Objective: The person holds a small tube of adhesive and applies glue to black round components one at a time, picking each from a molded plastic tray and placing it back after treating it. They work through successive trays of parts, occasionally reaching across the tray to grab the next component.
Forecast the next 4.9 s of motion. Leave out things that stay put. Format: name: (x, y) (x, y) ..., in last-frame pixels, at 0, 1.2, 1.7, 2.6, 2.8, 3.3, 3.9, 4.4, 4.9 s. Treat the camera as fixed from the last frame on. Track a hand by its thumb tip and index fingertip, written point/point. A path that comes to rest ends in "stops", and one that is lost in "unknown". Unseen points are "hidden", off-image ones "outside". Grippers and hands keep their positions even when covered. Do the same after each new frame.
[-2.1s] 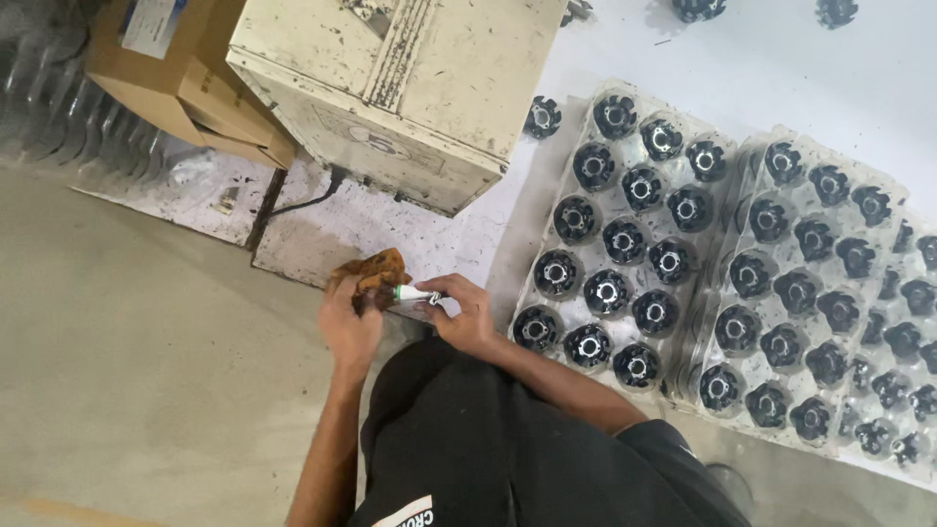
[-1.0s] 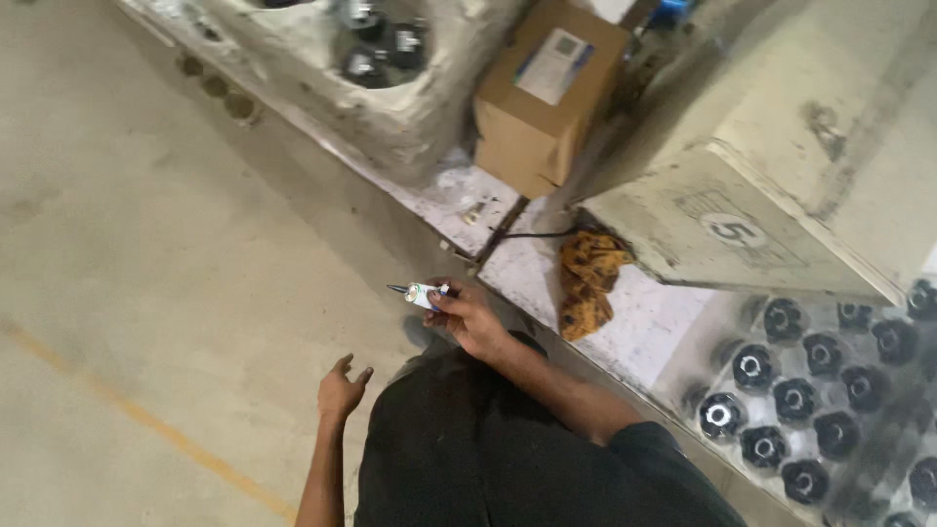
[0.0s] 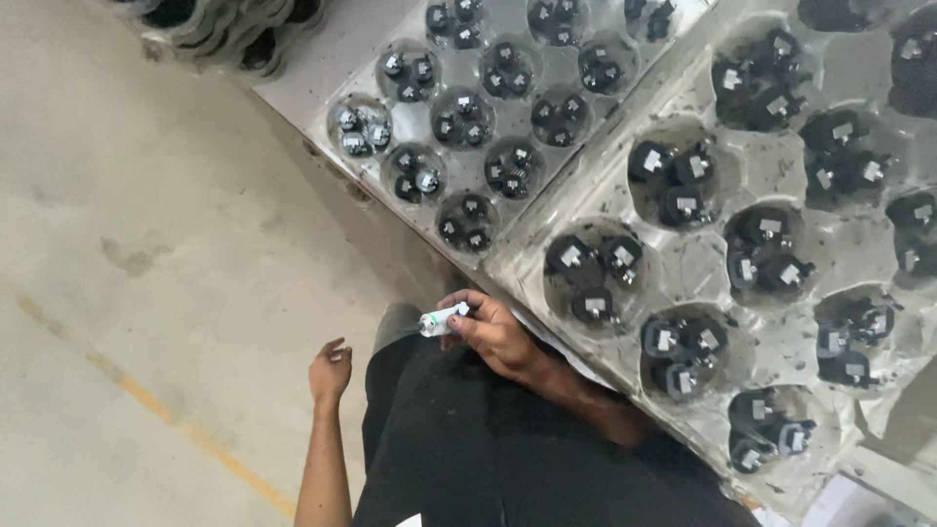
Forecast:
white adhesive tube: (441, 319) (438, 218) (446, 217) (472, 217) (475, 206) (432, 173) (409, 159) (412, 162) (420, 168)
black round component: hidden (608, 58) (608, 58) (554, 23) (451, 34) (380, 53) (366, 43) (379, 58) (389, 63)
left hand: (352, 338)/(342, 327) outside outside (539, 55)/(555, 24) (445, 76)/(462, 24) (377, 88)/(399, 52) (372, 83)/(387, 47) (379, 102)/(398, 64) (386, 110)/(405, 72)
right hand: (455, 321)/(440, 308) (445, 229)/(451, 216) (455, 225)/(458, 216) (467, 228)/(486, 219) (468, 219)/(493, 211) (421, 179)/(451, 176) (398, 164)/(423, 166) (421, 170)/(424, 166) (429, 175)/(431, 174)

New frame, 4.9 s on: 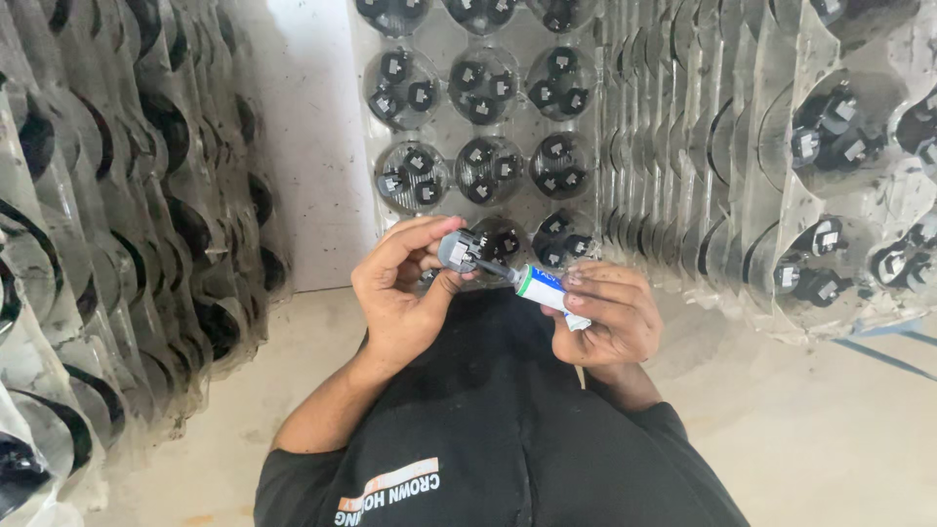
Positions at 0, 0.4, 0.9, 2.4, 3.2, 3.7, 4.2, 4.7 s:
white adhesive tube: (549, 291) (572, 288) (564, 284) (583, 244) (580, 235) (608, 247) (593, 293) (573, 297)
black round component: (461, 250) (480, 256) (489, 262) outside outside outside stops
black round component: (574, 5) (574, 5) (574, 5) (574, 5) outside (533, 90) (506, 247) (492, 254)
left hand: (461, 264)/(451, 225) (488, 275)/(480, 223) (490, 281)/(499, 235) (517, 6)/outside (555, 17)/(546, 1) (512, 100)/(518, 67) (500, 252)/(497, 215) (486, 267)/(488, 223)
right hand: (552, 285)/(574, 296) (564, 288)/(597, 291) (558, 285)/(589, 287) (583, 253)/(607, 243) (582, 247)/(603, 235) (607, 260)/(631, 247) (585, 303)/(623, 293) (574, 298)/(601, 303)

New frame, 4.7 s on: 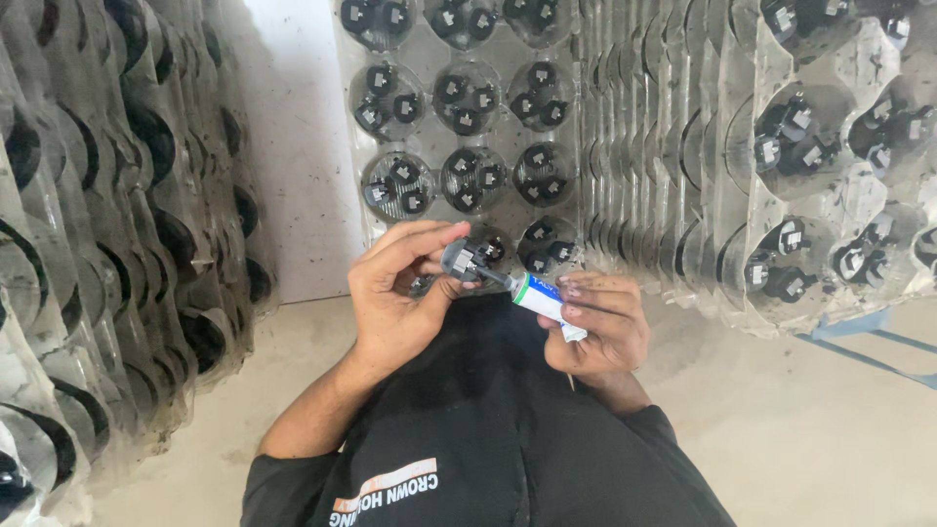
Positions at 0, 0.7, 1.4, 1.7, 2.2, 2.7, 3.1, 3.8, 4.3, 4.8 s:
white adhesive tube: (545, 300) (540, 307) (554, 304) (551, 299) (555, 289) (590, 250) (555, 252) (542, 255) stops
black round component: (464, 259) (457, 259) (478, 273) (474, 271) (473, 257) (519, 76) (565, 43) (550, 33) stops
left hand: (461, 273)/(460, 230) (462, 275)/(457, 228) (475, 294)/(481, 245) (470, 290)/(481, 247) (467, 277)/(479, 237) (514, 99)/(506, 69) (565, 57)/(544, 40) (518, 54)/(520, 30) (531, 25)/(529, 16) outside
right hand: (546, 301)/(571, 305) (548, 309)/(565, 312) (552, 309)/(582, 311) (546, 304)/(579, 305) (553, 297)/(583, 298) (589, 259)/(614, 255) (554, 259)/(573, 254) (543, 263)/(560, 257) stops

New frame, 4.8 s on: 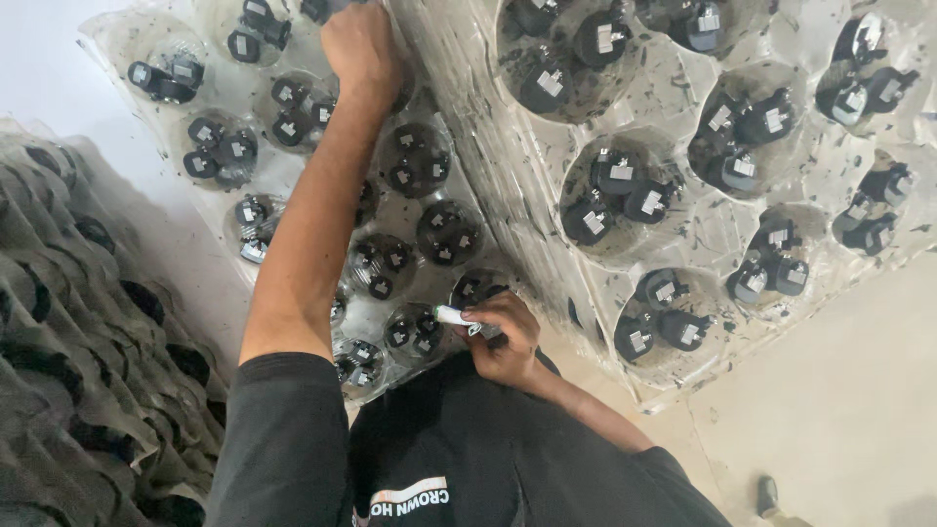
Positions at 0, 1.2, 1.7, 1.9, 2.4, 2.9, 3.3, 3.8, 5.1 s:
white adhesive tube: (455, 318) (459, 380) (444, 404) (446, 408) (442, 410) (452, 407) (451, 397) (462, 384) (454, 316)
black round component: hidden (362, 358) (357, 382) (361, 383) (362, 371) (384, 384) (387, 379) (387, 370) hidden
left hand: (375, 36)/(378, 32) (372, 366)/(349, 336) (367, 393)/(342, 356) (373, 395)/(344, 358) (375, 388)/(348, 345) (384, 409)/(390, 354) (379, 404)/(394, 350) (368, 395)/(407, 342) (338, 44)/(320, 45)
right hand: (464, 323)/(468, 314) (456, 387)/(484, 383) (459, 392)/(464, 420) (456, 399)/(464, 428) (453, 404)/(459, 431) (458, 404)/(475, 421) (455, 394)/(476, 413) (473, 382)/(486, 405) (468, 321)/(466, 322)

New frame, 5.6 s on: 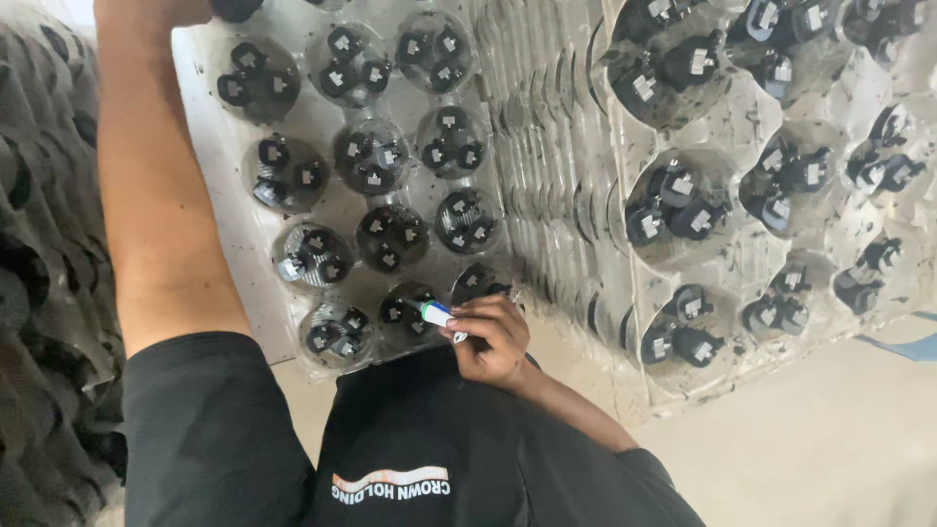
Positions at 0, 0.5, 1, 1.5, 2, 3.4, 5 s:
white adhesive tube: (439, 316) (465, 328) (438, 397) (431, 418) (439, 423) (460, 403) (462, 305)
black round component: hidden hidden (332, 351) (348, 379) (358, 373) (388, 378) hidden
right hand: (447, 322)/(454, 323) (461, 338)/(487, 333) (436, 392)/(463, 406) (436, 423)/(450, 446) (442, 428)/(453, 451) (466, 406)/(479, 428) (467, 309)/(485, 306)

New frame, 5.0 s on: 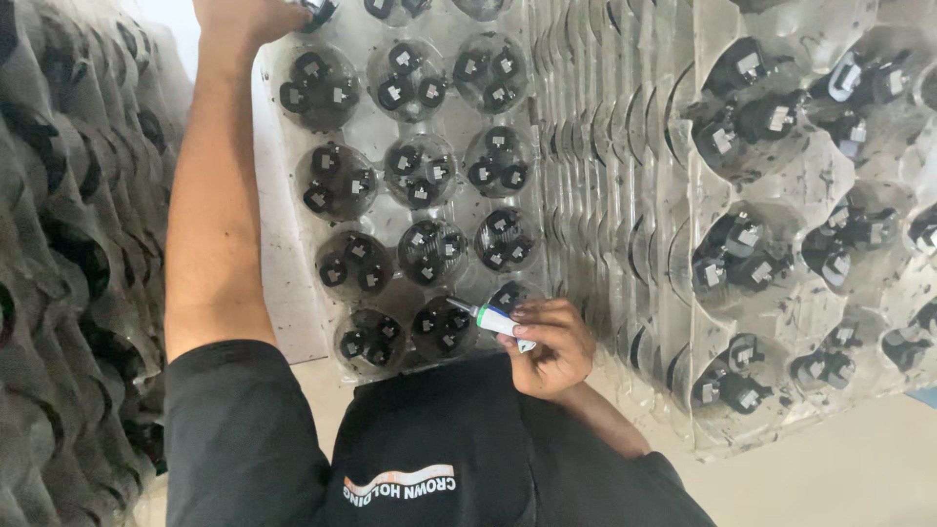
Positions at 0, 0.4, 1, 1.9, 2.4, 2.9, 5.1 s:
white adhesive tube: (499, 324) (512, 332) (464, 405) (446, 439) (449, 433) (450, 427) (539, 325)
black round component: hidden outside (374, 346) (369, 389) (373, 381) (386, 394) hidden
right hand: (503, 328)/(524, 327) (513, 338)/(537, 334) (462, 405)/(494, 418) (453, 441)/(462, 468) (456, 432)/(468, 466) (457, 422)/(465, 460) (540, 332)/(569, 331)

